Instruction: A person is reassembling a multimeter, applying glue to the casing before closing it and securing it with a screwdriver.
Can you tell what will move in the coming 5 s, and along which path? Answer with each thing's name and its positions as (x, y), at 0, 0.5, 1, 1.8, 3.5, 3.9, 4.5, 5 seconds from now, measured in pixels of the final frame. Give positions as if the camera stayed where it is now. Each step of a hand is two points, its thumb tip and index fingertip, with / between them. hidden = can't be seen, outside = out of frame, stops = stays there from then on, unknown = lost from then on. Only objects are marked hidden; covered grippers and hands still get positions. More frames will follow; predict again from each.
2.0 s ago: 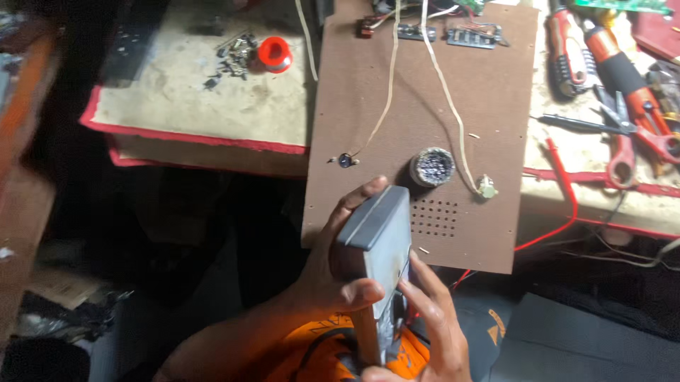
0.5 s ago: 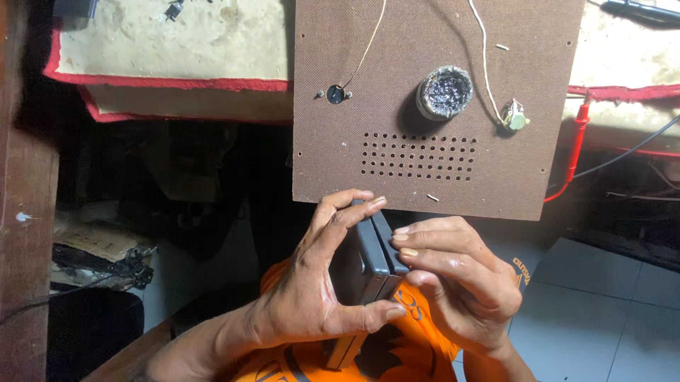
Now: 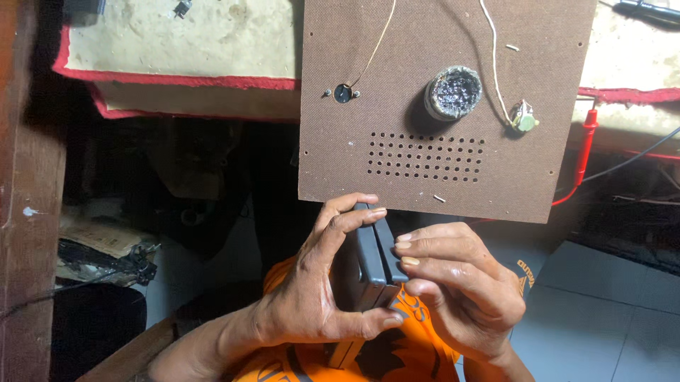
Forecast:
dark grey analog multimeter: (365, 276) (362, 275) (356, 276) (312, 258) (557, 41) stops
left hand: (394, 322)/(379, 215) (388, 324)/(376, 219) (387, 328)/(375, 223) outside/(227, 218) unknown
right hand: (414, 287)/(406, 267) (407, 290)/(403, 271) (400, 300)/(388, 278) (358, 318)/(380, 213) outside outside outside (643, 279)/(646, 270)

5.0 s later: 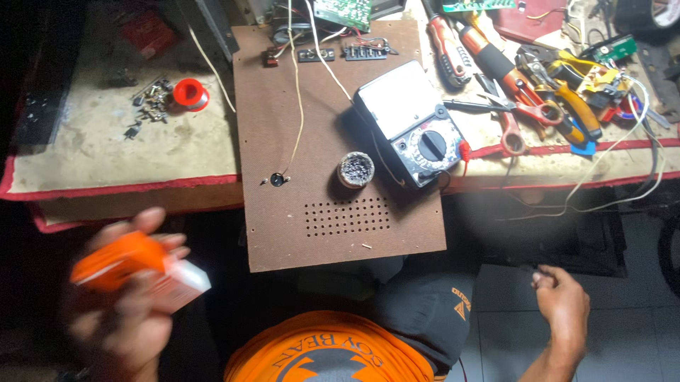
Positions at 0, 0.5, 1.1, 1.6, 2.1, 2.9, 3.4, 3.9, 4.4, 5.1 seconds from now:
orange and white glue box: (141, 272) (304, 257) (290, 328) (311, 318) (301, 299) (304, 305) (309, 312) (314, 311) (318, 306) (300, 293)
left hand: (145, 278)/(117, 232) (298, 279)/(317, 235) (305, 344)/(307, 320) (323, 331)/(328, 288) (319, 308)/(317, 257) (317, 321)/(319, 263) (320, 333)/(330, 272) (330, 323)/(331, 270) (330, 317)/(329, 273) (319, 305)/(317, 252)
right hand: (541, 276)/(541, 269) (465, 284)/(462, 280) (306, 338)/(306, 314) (336, 310)/(333, 303) (336, 314)/(315, 302) (335, 325)/(314, 317) (324, 318)/(318, 316) (335, 317)/(323, 314) (339, 299)/(327, 305) (391, 264)/(398, 258)

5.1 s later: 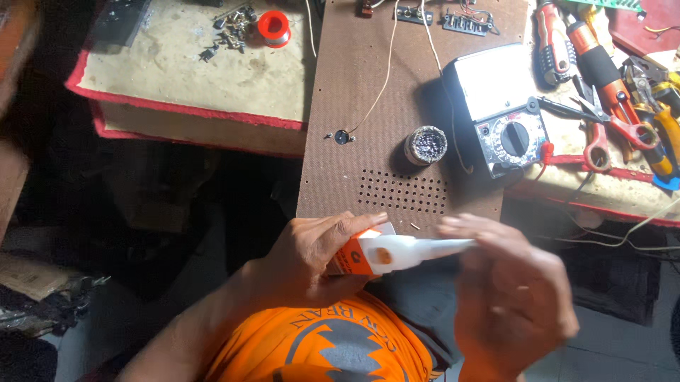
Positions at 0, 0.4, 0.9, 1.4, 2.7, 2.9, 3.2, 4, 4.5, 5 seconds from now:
orange and white glue box: (353, 256) (265, 123) (262, 78) (249, 88) stops
white glue bottle: (397, 253) (469, 234) (427, 220) (358, 203) (316, 231) (313, 243) (306, 256) (275, 185) (263, 154) (270, 154)
small white glue cap: (455, 246) (541, 229) (477, 204) (386, 188) hidden hidden hidden hidden (275, 106) (275, 106)
left hand: (370, 273)/(381, 219) (295, 146)/(268, 111) (293, 81)/(257, 32) (360, 216)/(381, 204) (327, 233)/(348, 235) (329, 250)/(346, 256) (320, 269)/(332, 265) (280, 190)/(295, 166) (255, 153)/(260, 135) (273, 168)/(272, 142)
right hand: (475, 247)/(484, 242) (556, 230)/(568, 230) (490, 203)/(496, 197) (406, 184)/(398, 179) (346, 232)/(335, 221) (343, 252)/(340, 237) (347, 275)/(336, 249) (291, 91)/(289, 87) (313, 114)/(306, 83) (291, 194)/(305, 124)

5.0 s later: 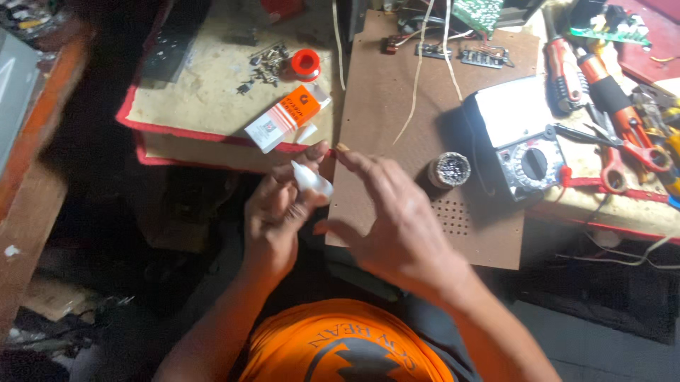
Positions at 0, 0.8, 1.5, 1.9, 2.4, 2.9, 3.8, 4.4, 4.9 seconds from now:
dark grey analog multimeter: (518, 137) (518, 137) (521, 136) (538, 176) (403, 306) (382, 302) (376, 329) (376, 340) (369, 340)
white glue bottle: (312, 183) (585, 169) (589, 188) (592, 199) (447, 344) (417, 333) (431, 346) (410, 354) (405, 349)
left hand: (316, 195)/(314, 171) (435, 204)/(441, 165) (463, 173)/(463, 133) (462, 195)/(455, 130) (396, 361)/(430, 264) (387, 322)/(409, 275) (386, 323)/(393, 295) (376, 328)/(391, 296) (377, 329)/(396, 313)
right hand: (328, 218)/(345, 155) (525, 158)/(571, 142) (487, 148)/(542, 150) (515, 215)/(566, 164) (401, 369)/(434, 347) (380, 354)/(407, 340) (380, 371)/(415, 354) (365, 377)/(378, 336) (369, 378)/(369, 314)

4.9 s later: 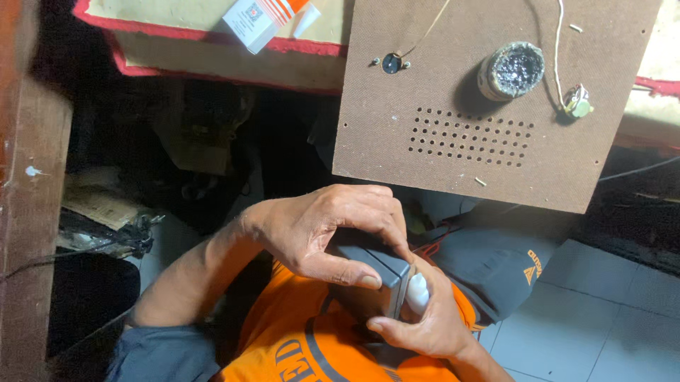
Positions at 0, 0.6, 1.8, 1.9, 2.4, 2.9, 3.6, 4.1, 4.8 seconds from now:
dark grey analog multimeter: (372, 286) (369, 285) (368, 282) (369, 283) (383, 284) (371, 273) (368, 268) stops
white glue bottle: (418, 293) (415, 292) (449, 290) (455, 289) (473, 300) (465, 284) (451, 278) (454, 268) (441, 264)
left hand: (375, 282)/(404, 262) (368, 279)/(407, 272) (393, 261)/(419, 262) (397, 259)/(423, 259) (406, 271)/(423, 275) (387, 249)/(410, 253) (379, 241)/(400, 243) (381, 234)/(402, 236) (386, 239)/(399, 238)
right hand: (373, 319)/(382, 251) (369, 322)/(375, 266) (423, 308)/(428, 290) (443, 307)/(431, 287) (462, 313)/(451, 283) (447, 303)/(451, 264) (448, 296)/(441, 263) (451, 273)/(460, 258) (460, 270)/(452, 259)

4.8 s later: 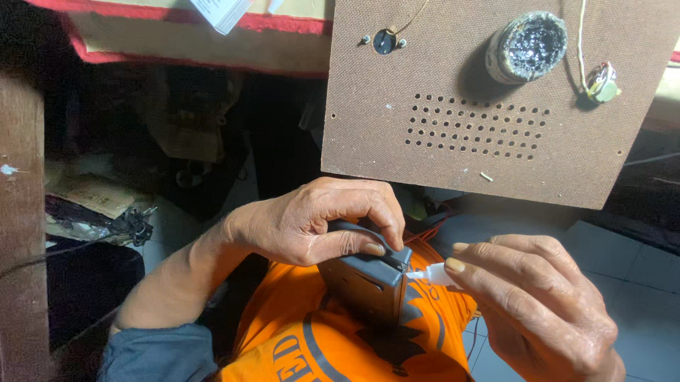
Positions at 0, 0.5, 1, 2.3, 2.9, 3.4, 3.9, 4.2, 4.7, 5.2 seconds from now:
dark grey analog multimeter: (364, 279) (365, 282) (370, 286) (392, 281) (393, 277) (392, 277) (395, 281) stops
white glue bottle: (444, 275) (438, 276) (442, 282) (495, 253) (512, 301) (504, 300) (501, 307) (500, 307) (502, 307) (515, 306)
left hand: (382, 251)/(397, 248) (383, 255)/(398, 254) (387, 259)/(401, 257) (411, 256)/(410, 258) (412, 250)/(415, 255) (411, 250)/(417, 257) (415, 256)/(420, 262) (415, 260)/(421, 263) stops
right hand: (465, 282)/(456, 270) (489, 304)/(452, 272) (484, 318)/(455, 279) (510, 269)/(499, 238) (502, 315)/(542, 299) (516, 312)/(522, 300) (505, 319)/(519, 310) (506, 321)/(519, 309) (500, 311)/(519, 305) (510, 307)/(533, 308)

